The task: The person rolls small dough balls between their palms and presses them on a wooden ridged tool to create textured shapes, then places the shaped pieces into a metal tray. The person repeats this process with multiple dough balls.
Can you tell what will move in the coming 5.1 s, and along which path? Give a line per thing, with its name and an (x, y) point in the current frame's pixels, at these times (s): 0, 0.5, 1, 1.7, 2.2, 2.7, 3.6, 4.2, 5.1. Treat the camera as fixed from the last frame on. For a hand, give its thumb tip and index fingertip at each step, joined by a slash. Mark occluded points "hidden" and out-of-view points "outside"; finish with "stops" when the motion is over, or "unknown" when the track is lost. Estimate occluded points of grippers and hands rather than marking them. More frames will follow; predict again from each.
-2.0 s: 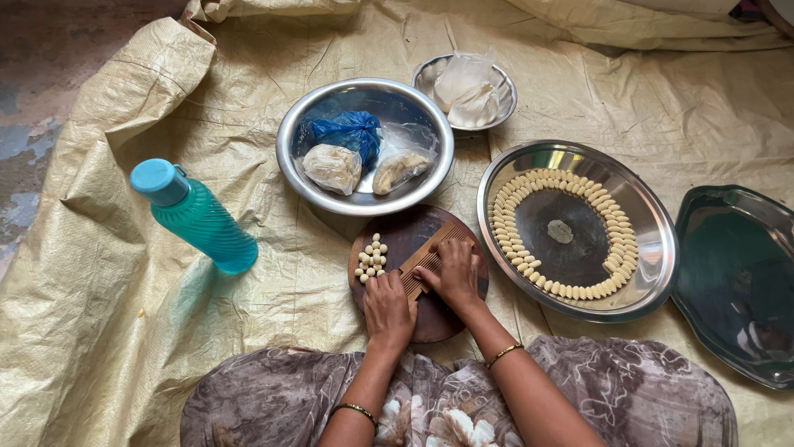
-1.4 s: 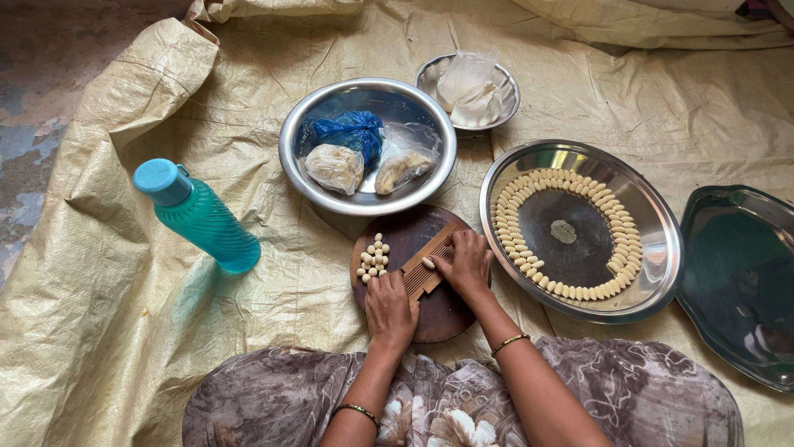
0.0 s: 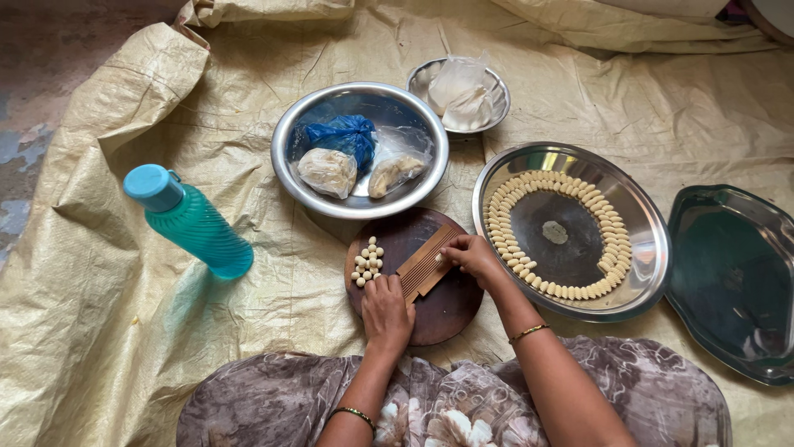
small dough piece: (439, 257) (544, 267) (538, 269) stops
small dough piece: hidden hidden hidden hidden (373, 239) (368, 243) (413, 278) (413, 275) (426, 261)
left hand: (411, 306)/(396, 284) (412, 307)/(397, 286) (413, 308)/(398, 285) (413, 307)/(398, 285) (368, 274)/(355, 269) (365, 273)/(349, 266) (415, 305)/(399, 281) stops
right hand: (441, 251)/(443, 253) (544, 257)/(549, 260) (537, 265)/(542, 270) (543, 257)/(544, 261) (448, 237)/(443, 228) (382, 241)/(367, 238) (414, 276)/(421, 268) (411, 276)/(431, 258) (427, 257)/(447, 243)

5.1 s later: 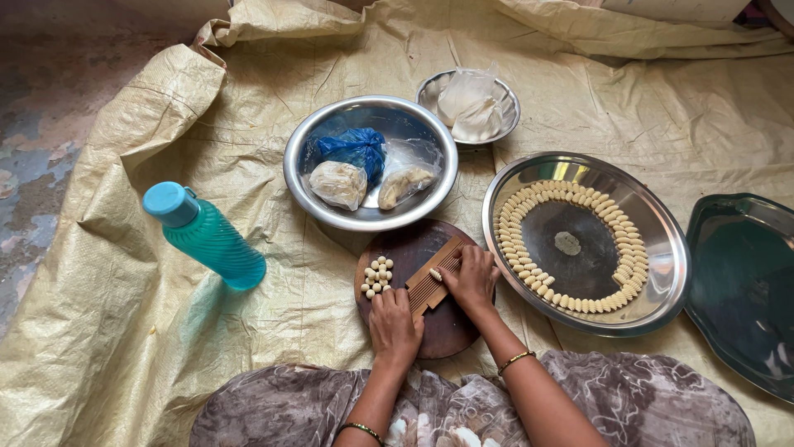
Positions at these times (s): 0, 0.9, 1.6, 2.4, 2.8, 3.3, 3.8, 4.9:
small dough piece: (435, 274) (440, 272) (540, 234) (557, 283) stops
small dough piece: hidden hidden hidden hidden hidden hidden (380, 293) (424, 292)
left hand: (419, 320)/(403, 297) (418, 317)/(405, 298) (417, 314)/(405, 296) (416, 315)/(402, 295) (417, 316)/(403, 294) (377, 285)/(363, 280) (347, 289)/(337, 287) (418, 326)/(396, 300)
right hand: (436, 270)/(456, 256) (440, 268)/(442, 264) (548, 234)/(547, 235) (551, 274)/(552, 276) (551, 275)/(551, 277) (521, 245)/(516, 237) (378, 305)/(386, 293) (417, 295)/(436, 284)

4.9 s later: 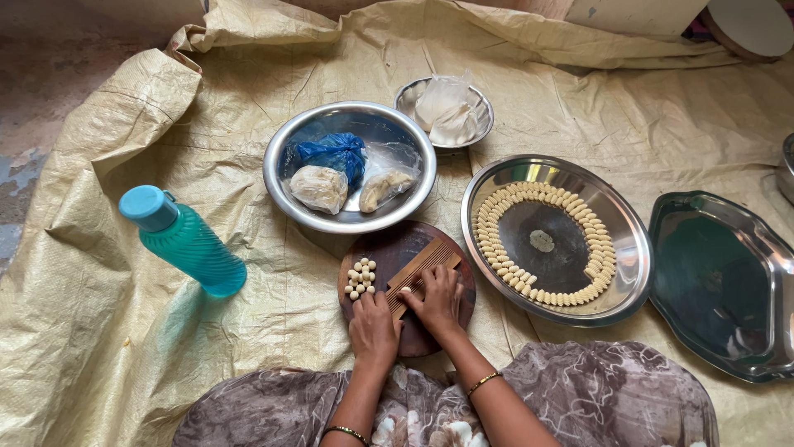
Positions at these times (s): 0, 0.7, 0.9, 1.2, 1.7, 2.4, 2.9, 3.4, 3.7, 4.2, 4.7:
small dough piece: (406, 291) (409, 283) (411, 280) (415, 277) (422, 275) (423, 274) (532, 246) (494, 250) (490, 247) (502, 250) (535, 279)
right hand: (398, 294)/(417, 283) (409, 279)/(427, 275) (413, 276)/(430, 273) (417, 273)/(435, 270) (424, 271)/(441, 266) (419, 269)/(425, 268) (531, 243)/(531, 244) (492, 248)/(496, 249) (486, 244)/(493, 247) (502, 244)/(502, 243) (535, 272)/(537, 271)

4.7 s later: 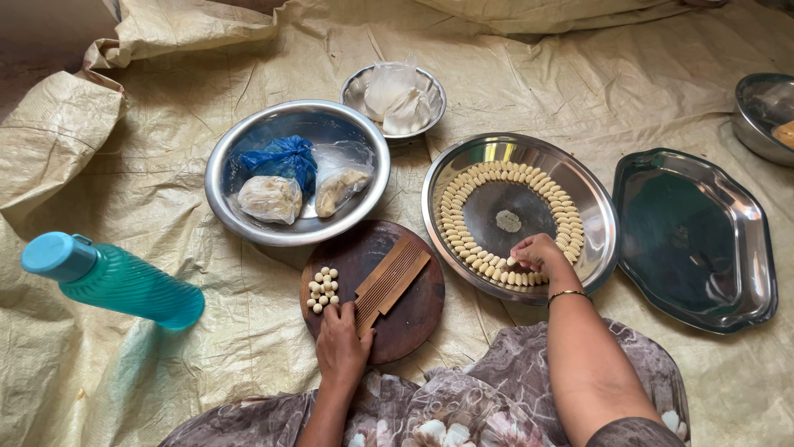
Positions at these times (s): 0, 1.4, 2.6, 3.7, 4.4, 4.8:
wooden ridged comb: (390, 279) (388, 294) (391, 327) (387, 305) (379, 286) (374, 297)
small dough piece: hidden hidden hidden hidden (310, 285) (381, 285)
left hand: (371, 333)/(349, 305) (372, 345)/(345, 313) (402, 435)/(397, 431) (368, 342)/(349, 331) (365, 345)/(344, 322) (372, 340)/(337, 315)
right hand: (511, 254)/(513, 253) (485, 249)/(493, 236) (425, 410)/(420, 405) (363, 308)/(363, 304) (312, 287)/(313, 279) (378, 285)/(387, 279)

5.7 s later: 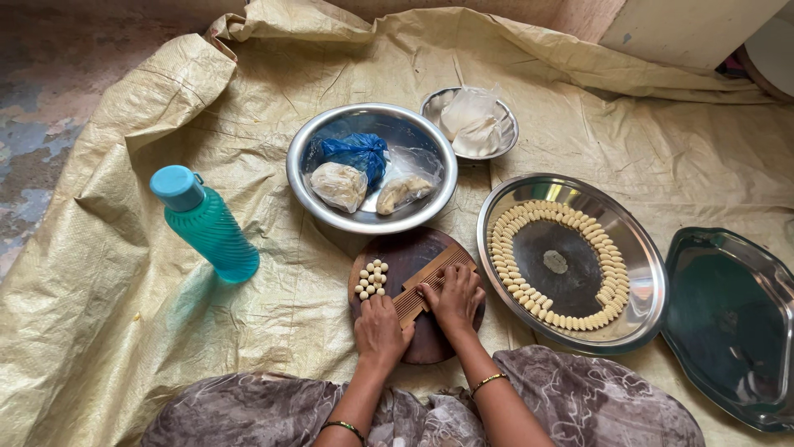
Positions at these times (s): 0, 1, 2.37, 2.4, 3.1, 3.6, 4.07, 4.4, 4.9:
small dough piece: (421, 288) (433, 278) (489, 249) (497, 246) (558, 301) stops
right hand: (418, 286)/(440, 274) (433, 274)/(450, 272) (487, 244)/(487, 243) (496, 241)/(496, 240) (559, 295)/(561, 298) (558, 296)/(559, 299) (556, 298)/(557, 300) (555, 295)/(554, 297) (550, 280)/(562, 284)

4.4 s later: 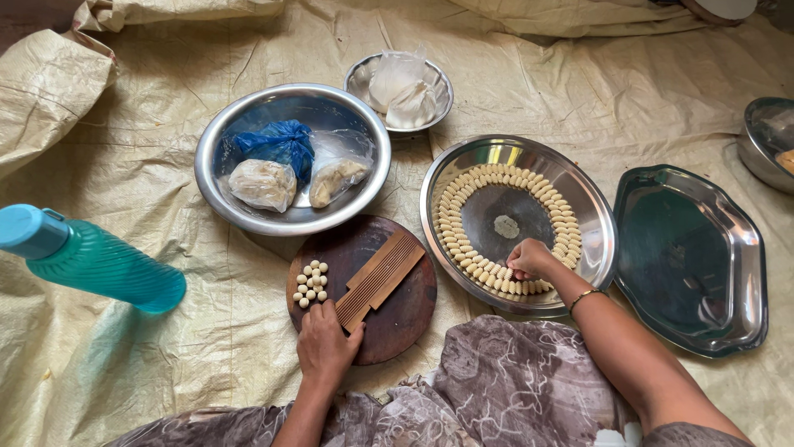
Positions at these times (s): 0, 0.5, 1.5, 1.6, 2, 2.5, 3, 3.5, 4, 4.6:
small dough piece: hidden hidden hidden hidden hidden hidden (312, 278) (360, 296) (364, 299) (362, 292)
right hand: (511, 265)/(510, 267) (502, 252)/(515, 254) (479, 299)/(493, 283) (481, 304)/(486, 285) (438, 258)/(445, 255) (325, 278)/(320, 271) (315, 282)/(313, 273) (354, 300)/(367, 292) (352, 306)/(377, 277) (358, 291)/(384, 268)

